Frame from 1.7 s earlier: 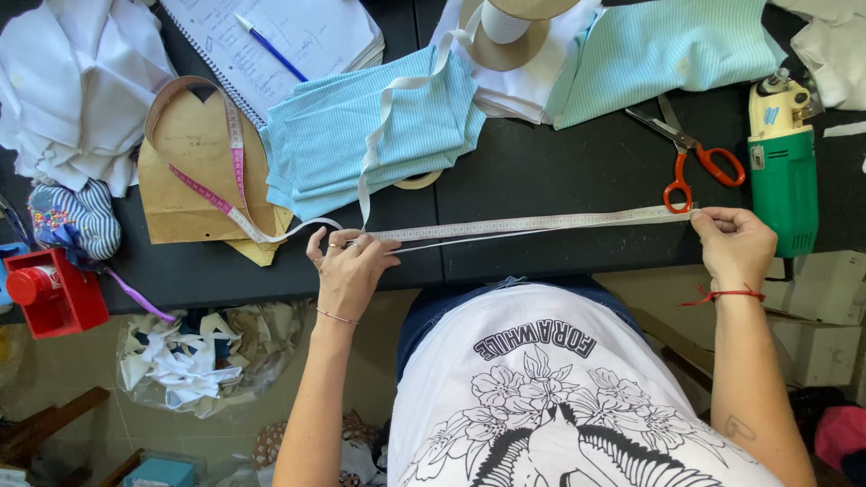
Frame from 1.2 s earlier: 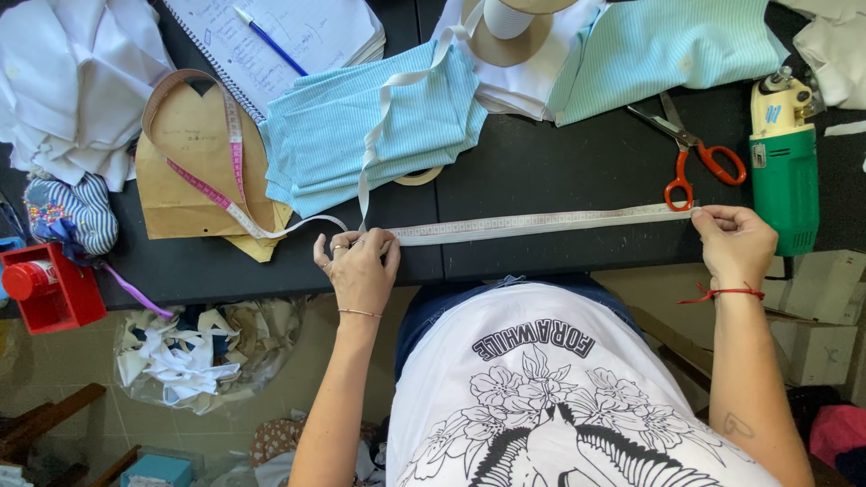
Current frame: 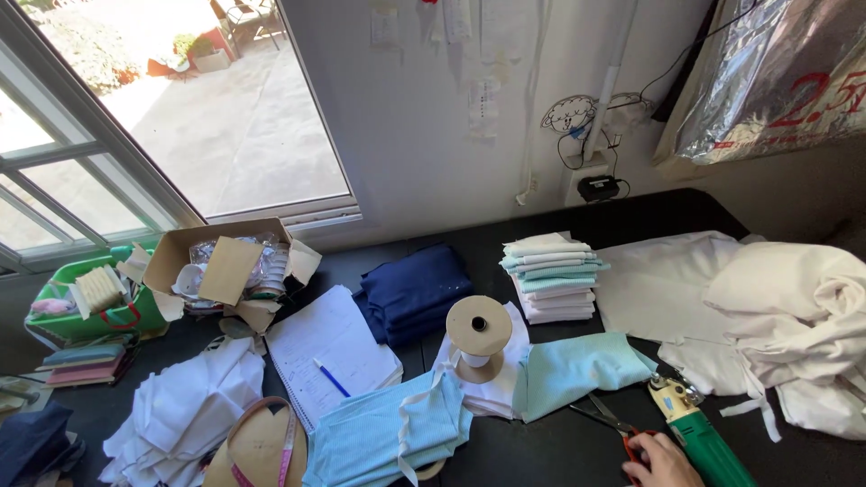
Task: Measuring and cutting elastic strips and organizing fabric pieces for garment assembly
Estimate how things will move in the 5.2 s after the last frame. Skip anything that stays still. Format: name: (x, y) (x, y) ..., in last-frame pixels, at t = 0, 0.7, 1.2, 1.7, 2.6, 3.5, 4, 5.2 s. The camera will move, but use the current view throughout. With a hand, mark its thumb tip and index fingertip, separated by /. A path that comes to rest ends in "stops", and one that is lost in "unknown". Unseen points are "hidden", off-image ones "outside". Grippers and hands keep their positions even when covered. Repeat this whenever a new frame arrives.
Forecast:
red-handled scissors: (622, 427) (622, 427) (622, 427) (622, 427) (622, 427) (622, 423) outside outside
long white elastic band: (405, 430) outside outside outside outside (481, 482) (491, 461) (393, 358)
light blue striped fabric piece: (390, 433) (390, 433) (390, 433) (390, 433) (390, 433) (390, 433) (390, 433) (394, 412)
left hand: (450, 477)/(443, 480) outside outside outside outside (461, 483)/(464, 486) (473, 449)/(477, 452) (414, 453)/(409, 430)
right hand: (625, 466)/(630, 449) outside outside outside/(676, 473) (665, 484)/(676, 475) (636, 465)/(640, 437) outside outside

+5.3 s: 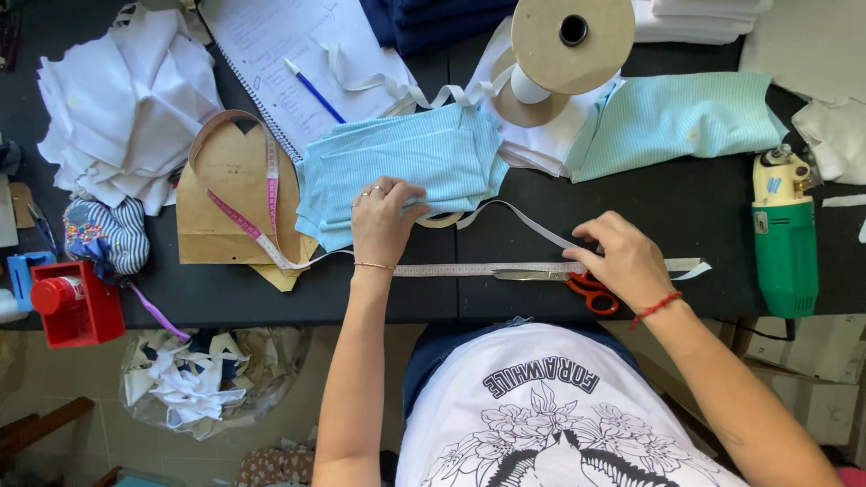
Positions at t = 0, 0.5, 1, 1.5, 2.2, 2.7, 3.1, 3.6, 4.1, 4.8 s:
red-handled scissors: (558, 276) (558, 276) (558, 276) (558, 276) (558, 276) (558, 276) (558, 276) (558, 276) (567, 278) (603, 224)
short white elastic strip: (548, 234) (611, 227) (690, 226) (429, 275) hidden hidden hidden hidden hidden hidden
light blue striped fabric piece: (402, 165) (410, 162) (452, 200) (447, 210) (463, 191) (674, 157) (694, 121) (685, 122) stops
left hand: (426, 207)/(420, 192) (432, 186)/(417, 195) (445, 226)/(417, 207) (492, 293)/(502, 284) (431, 228)/(402, 211) (616, 150)/(633, 114) (475, 274)/(484, 269) (412, 219)/(417, 200) (301, 227)/(286, 219) (459, 51)/(445, 37)
right hand: (570, 256)/(576, 236) (627, 244)/(635, 194) (710, 212)/(729, 205) (467, 276)/(461, 267) (548, 210)/(551, 198) (719, 151)/(720, 131) (721, 138)/(743, 116) (668, 192)/(694, 165) (579, 295)/(583, 275) (613, 236)/(612, 217)

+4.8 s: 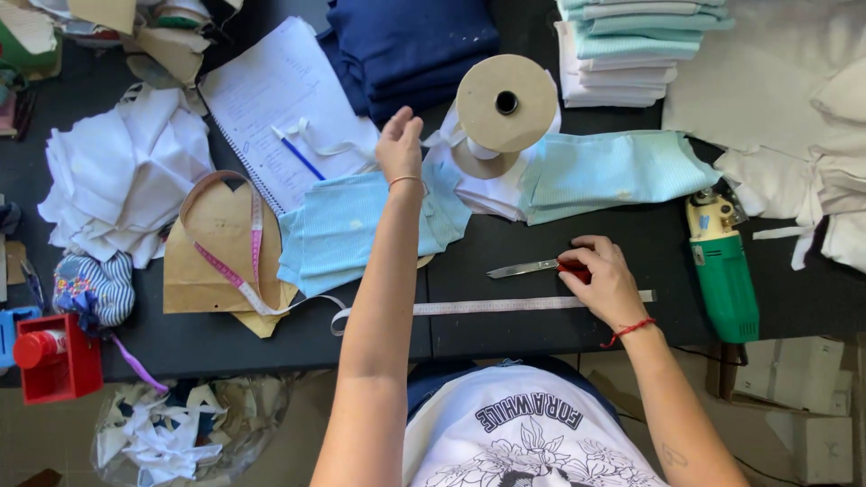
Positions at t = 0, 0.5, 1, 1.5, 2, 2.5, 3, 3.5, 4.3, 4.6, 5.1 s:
red-handled scissors: (555, 264) (557, 263) (557, 263) (557, 263) (557, 263) (557, 263) (557, 263) (557, 263) (553, 331) (516, 304) (518, 306)
long white elastic band: (355, 150) (568, 57) (516, 292) (524, 320) (508, 322) (503, 311) (506, 309) (511, 310) (490, 267) (457, 224) (454, 227)
left hand: (419, 120)/(408, 109) (650, 120)/(663, 122) (466, 285)/(493, 272) (431, 310)/(440, 314) (443, 317)/(446, 319) (430, 314)/(424, 323) (439, 310)/(435, 320) (448, 316)/(453, 310) (481, 268)/(482, 264) (494, 280)/(474, 281) (496, 280)/(474, 285)
right hand: (564, 274)/(562, 257) (640, 241)/(651, 216) (578, 318)/(578, 310) (655, 332)/(645, 330) (657, 304)/(672, 290) (654, 297)/(676, 290) (654, 296)/(674, 291) (626, 282)/(621, 266) (584, 370)/(556, 365) (529, 348)/(515, 326) (518, 360)/(522, 327)

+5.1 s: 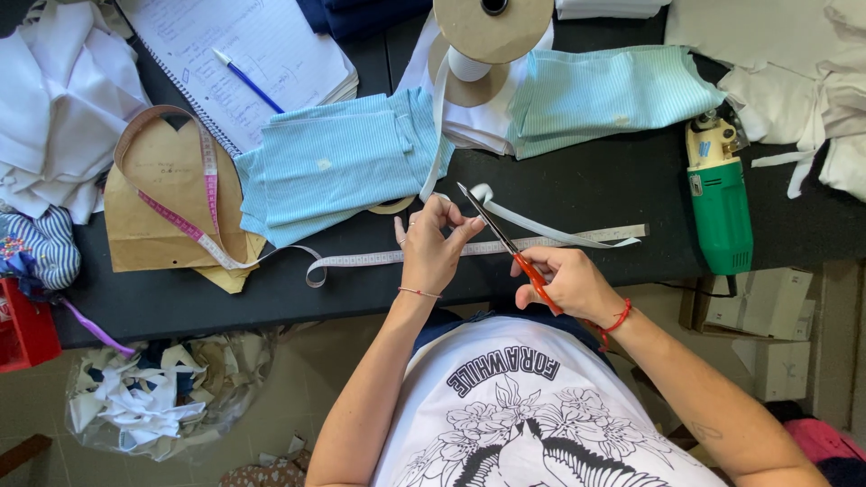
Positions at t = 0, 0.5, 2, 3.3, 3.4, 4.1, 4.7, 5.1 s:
red-handled scissors: (509, 246) (589, 184) (606, 192) stops
long white elastic band: (437, 156) (439, 117) (439, 117) (439, 117) (439, 117) (432, 138) (663, 163) (500, 218)
short white elastic strip: (555, 234) (555, 234) (370, 174) hidden hidden hidden hidden hidden
light blue striped fabric piece: (341, 160) (340, 154) (395, 218) (642, 122) (678, 64) (621, 88) stops
left hand: (484, 219)/(461, 225) (371, 197)/(363, 186) (445, 289)/(460, 283) (501, 167)/(492, 151) (476, 211)/(475, 197) (418, 151)/(411, 152) (631, 186)/(634, 187) (475, 251)/(486, 203)
right hand: (509, 303)/(512, 269) (622, 213)/(611, 188) (409, 202)/(406, 182) (665, 130)/(658, 104) (701, 79)/(700, 50) (609, 198)/(612, 178) (619, 214)/(691, 143) (515, 273)/(512, 237)

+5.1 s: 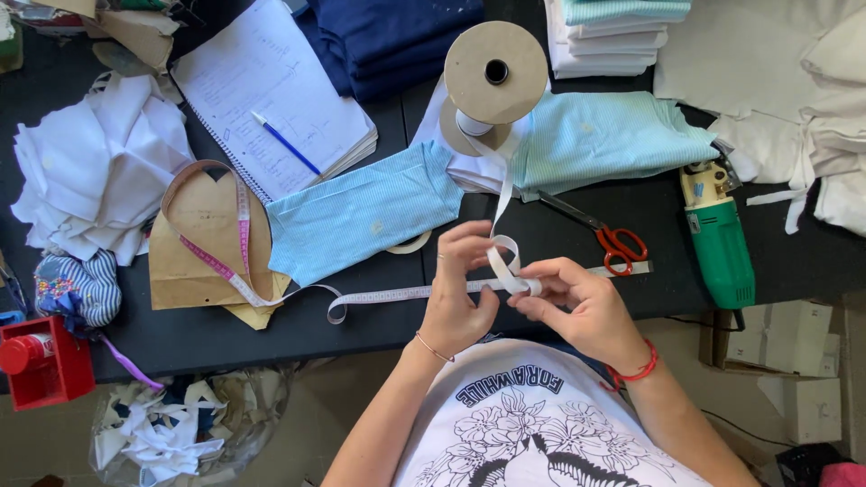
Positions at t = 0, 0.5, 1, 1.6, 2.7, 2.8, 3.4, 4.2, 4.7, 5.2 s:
long white elastic band: (503, 257) (527, 199) (610, 190) (507, 281) (542, 290) (542, 289) (534, 286) (490, 285) (480, 284) (441, 241)
left hand: (484, 286)/(492, 243) (401, 119)/(415, 112) (572, 87)/(591, 52) (407, 312)/(410, 269) (533, 301)/(542, 291) (510, 301)/(506, 298) (442, 295)/(440, 299) (407, 289)/(406, 302) (373, 279)/(376, 302) (376, 206)/(379, 215)
right hand: (521, 307)/(518, 272) (590, 258)/(618, 254) (678, 219)/(720, 181) (560, 301)/(555, 284) (544, 295)/(542, 280) (585, 290)/(584, 279) (653, 282)/(653, 275) (650, 268)/(668, 259) stops

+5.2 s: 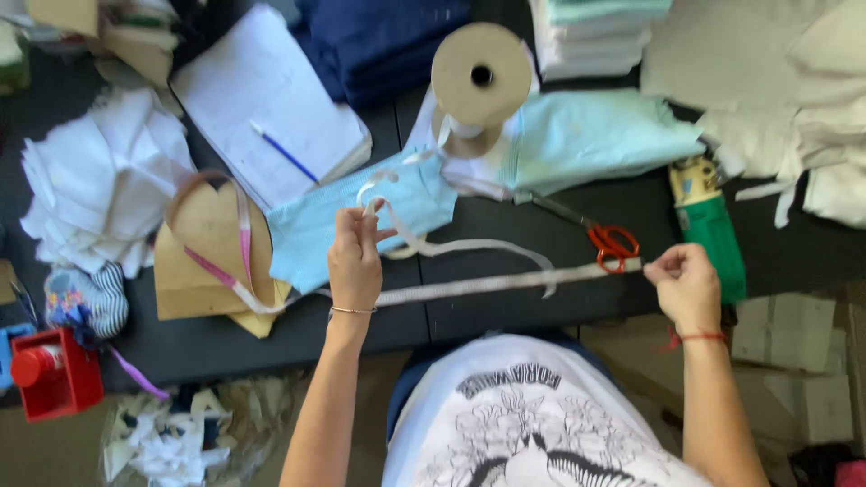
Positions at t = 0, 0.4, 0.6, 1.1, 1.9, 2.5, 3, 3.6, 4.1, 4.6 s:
long white elastic band: (433, 249) outside (683, 132) (535, 276) (459, 297) (482, 296) (485, 303) (475, 293) (484, 288) (466, 266)
left hand: (371, 217)/(374, 225) outside (656, 221)/(658, 224) (484, 286)/(467, 302) (348, 301)/(349, 308) (378, 304)/(378, 321) (362, 322)/(380, 329) (382, 308)/(369, 308) (380, 303)/(379, 308) (440, 265)/(440, 267)
right hand: (649, 270)/(664, 262) (603, 251)/(603, 246) (599, 268)/(616, 187) (626, 279)/(613, 281) (634, 283)/(625, 289) (651, 276)/(646, 272) (645, 266)/(664, 258) (644, 264)/(659, 257) (645, 264)/(657, 255) (605, 265)/(596, 228)

